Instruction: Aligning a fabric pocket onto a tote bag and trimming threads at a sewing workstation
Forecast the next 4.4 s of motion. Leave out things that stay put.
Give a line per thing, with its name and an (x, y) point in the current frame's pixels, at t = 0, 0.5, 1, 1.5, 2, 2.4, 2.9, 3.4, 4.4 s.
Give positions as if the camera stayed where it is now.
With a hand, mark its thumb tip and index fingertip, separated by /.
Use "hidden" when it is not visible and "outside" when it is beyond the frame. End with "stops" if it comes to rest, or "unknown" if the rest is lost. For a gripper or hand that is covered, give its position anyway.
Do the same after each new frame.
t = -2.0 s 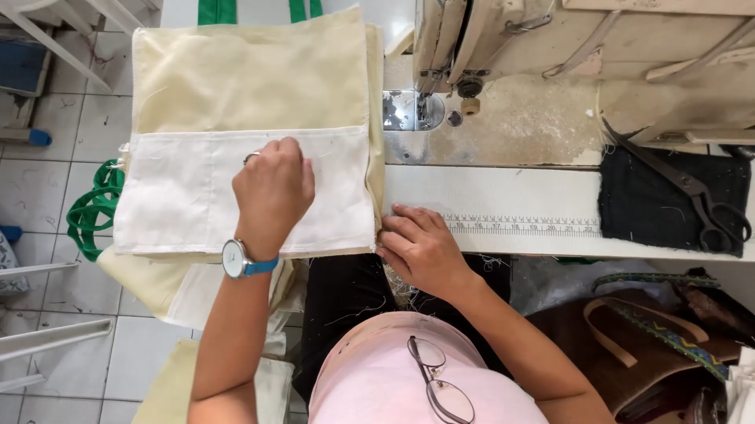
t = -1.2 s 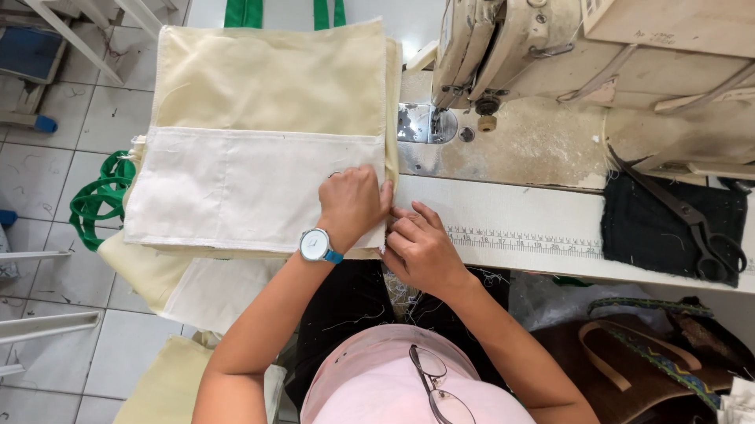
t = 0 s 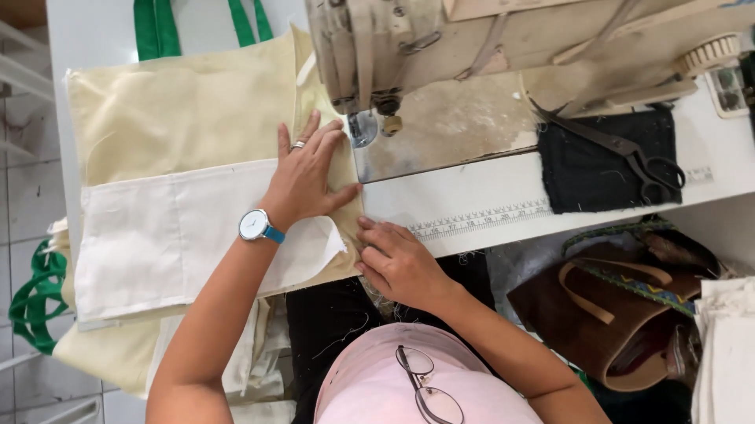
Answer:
cream tote bag with green handles: (212, 171) (246, 150) (334, 192) (329, 173) (268, 164) (219, 164) (193, 168) (204, 172) (246, 170)
white fabric pocket piece: hidden outside outside outside outside (482, 217) (389, 228) hidden hidden
left hand: (359, 191)/(345, 137) (366, 169)/(351, 133) (345, 153)/(342, 133) (351, 215)/(351, 214) (361, 294)/(355, 232) (366, 276)/(355, 231) (312, 231)/(310, 222) (348, 240)/(338, 222) (120, 321)/(114, 302)
right hand: (356, 264)/(369, 262) (492, 260)/(490, 252) (738, 356)/(740, 354) outside/(753, 366) outside (452, 271)/(437, 240) (399, 254)/(390, 225) (330, 263)/(332, 245) (398, 217)/(397, 216)

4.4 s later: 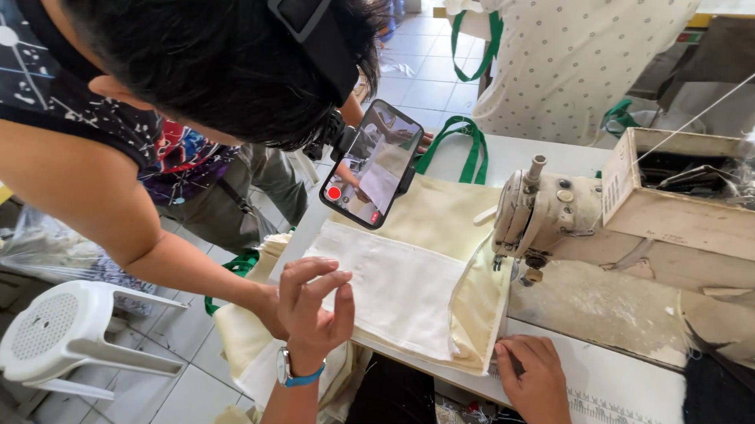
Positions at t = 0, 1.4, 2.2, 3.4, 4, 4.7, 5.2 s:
cream tote bag with green handles: (407, 253) (393, 251) (396, 243) (390, 242) (389, 246) (384, 255) (385, 252)
left hand: (345, 285)/(346, 275) (464, 363)/(479, 348) (484, 325)/(491, 306) (470, 305)/(469, 276) (450, 299)/(455, 277) (464, 343)/(474, 293) (445, 396)/(456, 349)
right hand: (500, 347)/(500, 347) (481, 354)/(484, 344) (484, 348)/(486, 342) (468, 364)/(474, 354) (483, 294)/(484, 281) (471, 371)/(472, 365) (469, 343)/(470, 330)

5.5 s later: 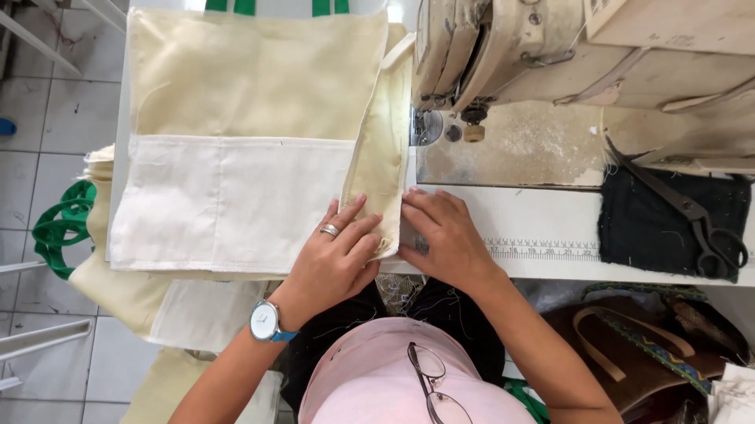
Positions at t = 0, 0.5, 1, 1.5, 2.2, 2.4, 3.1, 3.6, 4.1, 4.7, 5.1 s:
cream tote bag with green handles: (265, 139) (271, 145) (271, 146) (271, 145) (275, 143) (277, 143) (277, 144) (276, 142) (278, 126) (276, 114) (273, 120)
left hand: (386, 255)/(380, 241) (385, 255)/(380, 246) (403, 276)/(390, 253) (399, 198)/(404, 159) (389, 157)/(397, 153) (400, 164)/(398, 154) (391, 153)/(399, 145) (409, 165)/(410, 141) (412, 146)/(410, 119) (408, 140)/(408, 116) (398, 144)/(394, 131)
right hand: (392, 245)/(398, 209) (395, 240)/(399, 211) (409, 244)/(409, 224) (407, 254)/(402, 241) (408, 255)/(402, 245) (422, 251)/(412, 239) (444, 168)/(425, 156) (441, 171)/(427, 160) (475, 160)/(469, 147) (710, 160)/(705, 154) (698, 172)/(699, 162)

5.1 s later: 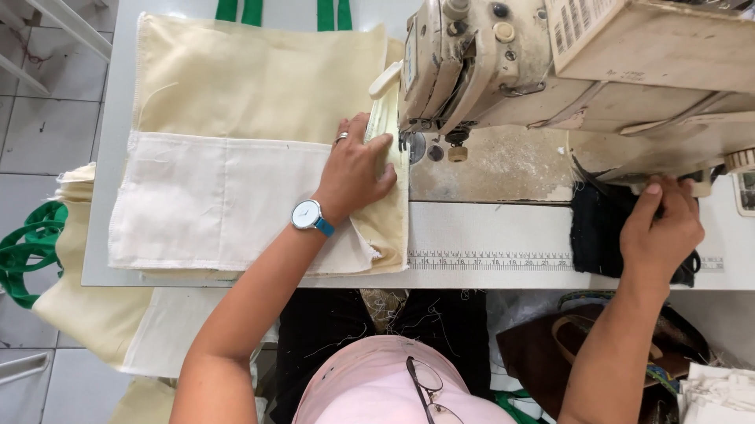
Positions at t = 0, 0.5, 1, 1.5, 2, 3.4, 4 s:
cream tote bag with green handles: (265, 144) (271, 147) (280, 146) (275, 146) (270, 144) (268, 94) (269, 70)
left hand: (387, 165)/(383, 153) (413, 235)/(417, 211) (399, 250)/(400, 251) (391, 260)/(393, 260) (386, 271)/(399, 245) (381, 212)/(378, 194) (379, 196)/(373, 173)
right hand: (656, 188)/(656, 180) (450, 268)/(447, 256) (414, 272)/(412, 252) (407, 274)/(410, 263) (406, 274)/(407, 267) (404, 222)/(397, 198) (673, 181)/(676, 173)

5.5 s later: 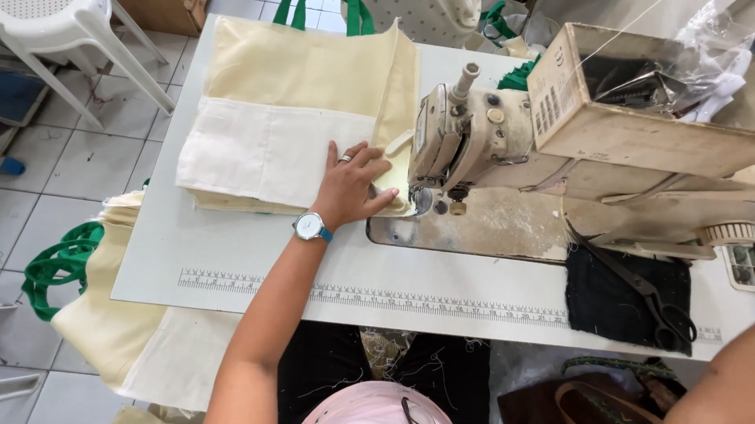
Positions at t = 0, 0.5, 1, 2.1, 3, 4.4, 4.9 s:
cream tote bag with green handles: (304, 114) (290, 106) (225, 168) (211, 193) (215, 186) (193, 212) (226, 234)
white fabric pocket piece: hidden hidden hidden hidden hidden (225, 240) (288, 311)
large black scissors: (642, 287) (642, 287) (642, 287) (518, 299) (396, 283) (580, 296) (580, 296)
left hand: (395, 193)/(389, 169) (385, 188)/(378, 157) (346, 234)/(329, 198) (347, 257)/(336, 241) (344, 254)/(336, 236) (226, 270)/(233, 263) (257, 318)/(264, 314)

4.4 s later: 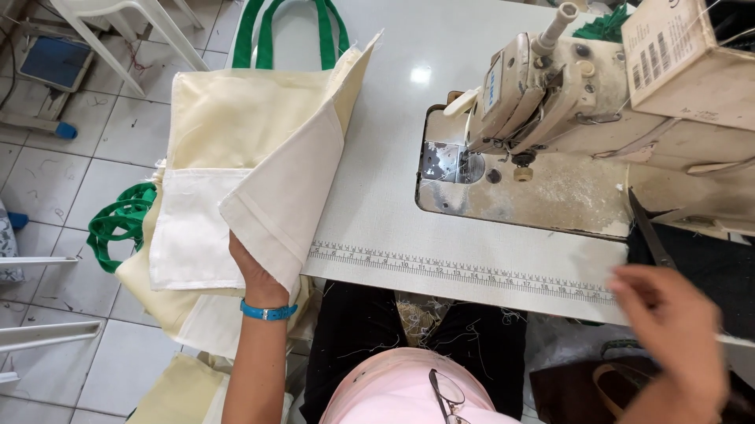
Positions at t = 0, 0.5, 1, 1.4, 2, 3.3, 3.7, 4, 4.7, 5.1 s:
cream tote bag with green handles: (254, 171) (289, 193) (294, 189) (300, 194) (299, 193) (303, 193) (301, 192) (301, 194) (294, 200) (264, 192)
white fabric pocket piece: (283, 200) (347, 272) hidden hidden hidden hidden hidden hidden hidden hidden
large black scissors: (656, 247) (656, 247) (656, 247) (656, 247) (656, 247) (517, 245) (512, 242) (559, 264) (710, 284) (727, 288)
left hand: (284, 230)/(290, 223) (317, 276)/(324, 273) (339, 273)/(346, 266) (392, 252)/(394, 225) (419, 208)/(420, 204) (423, 207)/(420, 207) (424, 212)/(422, 210) (422, 204)/(415, 213) (387, 183)/(376, 192) (295, 160)/(304, 170)
right hand: (615, 287)/(616, 274) (407, 170)/(387, 181) (428, 179)/(429, 199) (437, 186)/(437, 195) (473, 218)/(473, 210) (444, 226)/(457, 222) (443, 215)/(451, 221) (485, 227)/(489, 229) (621, 244)/(627, 223) (393, 228)/(385, 188)

